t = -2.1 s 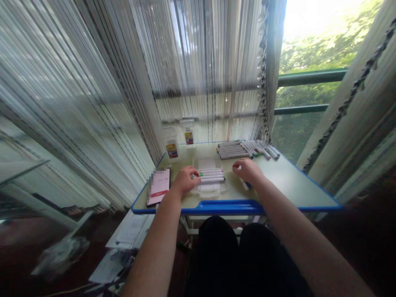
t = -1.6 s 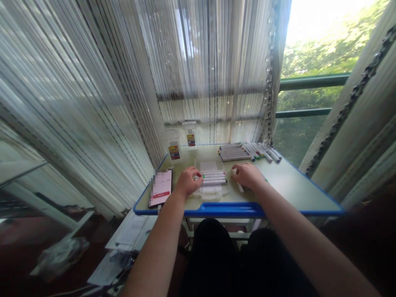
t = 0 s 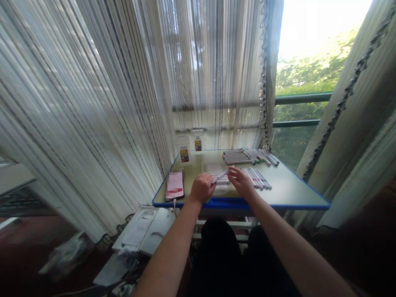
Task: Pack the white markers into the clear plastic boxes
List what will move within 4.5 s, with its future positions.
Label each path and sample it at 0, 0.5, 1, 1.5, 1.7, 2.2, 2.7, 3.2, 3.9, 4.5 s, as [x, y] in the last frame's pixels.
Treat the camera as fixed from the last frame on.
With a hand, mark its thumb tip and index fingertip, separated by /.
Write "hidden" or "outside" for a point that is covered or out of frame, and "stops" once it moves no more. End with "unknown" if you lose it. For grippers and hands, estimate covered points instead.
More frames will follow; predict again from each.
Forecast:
left hand: [216, 183]/[214, 183] [222, 185]/[217, 178] [218, 180]/[217, 176] [209, 172]/[210, 178] [209, 172]/[209, 175] [207, 179]/[209, 176] [207, 181]/[209, 176] [209, 184]/[211, 183] stops
right hand: [228, 177]/[227, 169] [230, 176]/[229, 167] [227, 176]/[225, 173] [230, 175]/[227, 173] [230, 175]/[228, 172] [229, 178]/[226, 177] [230, 182]/[227, 179] stops

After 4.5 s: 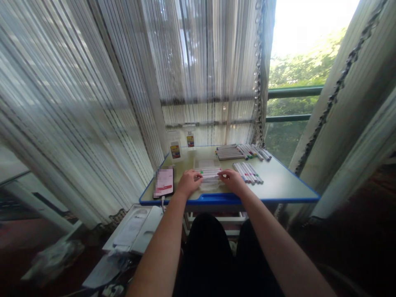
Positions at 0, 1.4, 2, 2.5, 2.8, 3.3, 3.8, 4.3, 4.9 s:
left hand: [202, 179]/[203, 178] [193, 178]/[200, 180] [194, 178]/[201, 179] [198, 179]/[201, 180] [199, 180]/[200, 180] [198, 181]/[200, 179] [193, 178]/[197, 177] stops

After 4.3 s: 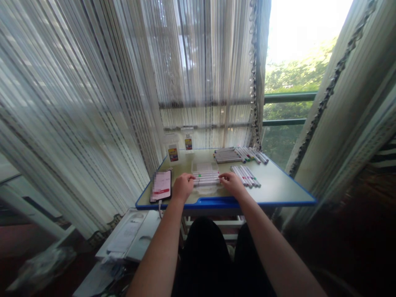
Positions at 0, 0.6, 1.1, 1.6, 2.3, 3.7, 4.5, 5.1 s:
white marker with blue cap: [237, 176] [237, 176] [236, 173] [234, 170] [233, 171] [239, 168] [209, 168] [206, 174]
left hand: [191, 179]/[196, 179] [192, 179]/[196, 180] [202, 174]/[209, 171] [243, 177]/[241, 174] [232, 176]/[234, 171] [229, 171]/[231, 168] [200, 171]/[201, 170] [198, 175]/[199, 175]
right hand: [221, 179]/[218, 178] [220, 179]/[217, 178] [231, 168]/[228, 166] [251, 174]/[248, 172] [252, 173]/[249, 173] [249, 168]/[250, 164] [219, 166]/[219, 163] [217, 172]/[216, 171]

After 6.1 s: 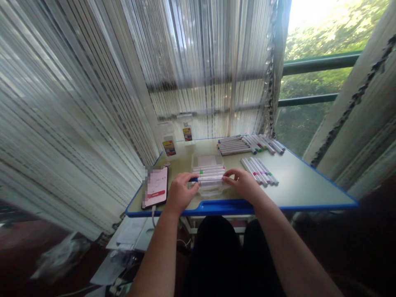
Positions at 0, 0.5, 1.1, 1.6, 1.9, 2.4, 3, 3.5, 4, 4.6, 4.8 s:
white marker with blue cap: [209, 179] [209, 184] [209, 186] [210, 185] [210, 185] [210, 187] [210, 184] [210, 185] [210, 185] [211, 187] [212, 188]
left hand: [196, 183]/[199, 178] [196, 187]/[201, 184] [197, 187]/[201, 185] [197, 186]/[200, 185] [197, 186]/[201, 184] [197, 186]/[200, 184] [199, 185]/[201, 185] [198, 186]/[202, 186] [198, 186]/[202, 186] [199, 188]/[202, 188] [198, 186]/[201, 181]
right hand: [223, 177]/[223, 178] [224, 183]/[224, 183] [225, 182]/[224, 183] [225, 181]/[223, 182] [225, 181]/[223, 183] [226, 181]/[224, 183] [229, 182]/[224, 182] [228, 183]/[224, 184] [225, 183]/[220, 184] [227, 185]/[222, 183] [230, 181]/[224, 180]

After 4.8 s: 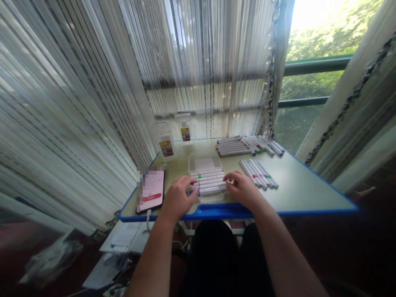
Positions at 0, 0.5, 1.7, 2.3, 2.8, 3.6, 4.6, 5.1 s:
clear plastic marker case: [207, 177] [207, 176] [210, 174] [206, 175] [209, 175] [224, 189] stops
white marker: [249, 174] [249, 174] [249, 174] [249, 174] [249, 174] [252, 171] [217, 180] [219, 176]
left hand: [196, 188]/[198, 183] [192, 187]/[196, 185] [190, 175]/[186, 162] [186, 177]/[181, 176] [194, 176]/[185, 175] [199, 184]/[202, 188] [202, 184]/[203, 176] [204, 178]/[201, 175]
right hand: [229, 184]/[223, 182] [229, 187]/[223, 181] [231, 178]/[228, 171] [239, 185]/[231, 174] [231, 181]/[226, 167] [255, 179]/[251, 176] [233, 170]/[230, 173] [233, 176]/[231, 173]

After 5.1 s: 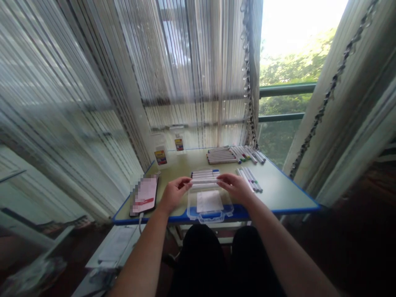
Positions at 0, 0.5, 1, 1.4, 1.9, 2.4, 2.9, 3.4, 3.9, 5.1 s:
white marker: [205, 181] [205, 175] [202, 177] [206, 189] [205, 187] [206, 190] stops
white marker: [244, 181] [244, 181] [244, 181] [244, 181] [244, 181] [244, 181] [244, 181] [244, 181] [240, 178] [235, 177]
left hand: [192, 185]/[191, 182] [209, 180]/[210, 180] [199, 178]/[198, 170] [195, 190]/[195, 186] [195, 191]/[196, 188] [195, 191]/[196, 189] [195, 191]/[197, 191] [198, 193]/[198, 193] [198, 189]/[195, 189] [193, 186]/[191, 182]
right hand: [218, 182]/[217, 179] [221, 178]/[221, 167] [217, 183]/[215, 182] [219, 185]/[215, 186] [218, 187]/[214, 187] [220, 188]/[215, 187] [219, 188]/[217, 188] [220, 188]/[216, 188] [236, 180]/[233, 177] [228, 175]/[229, 173]

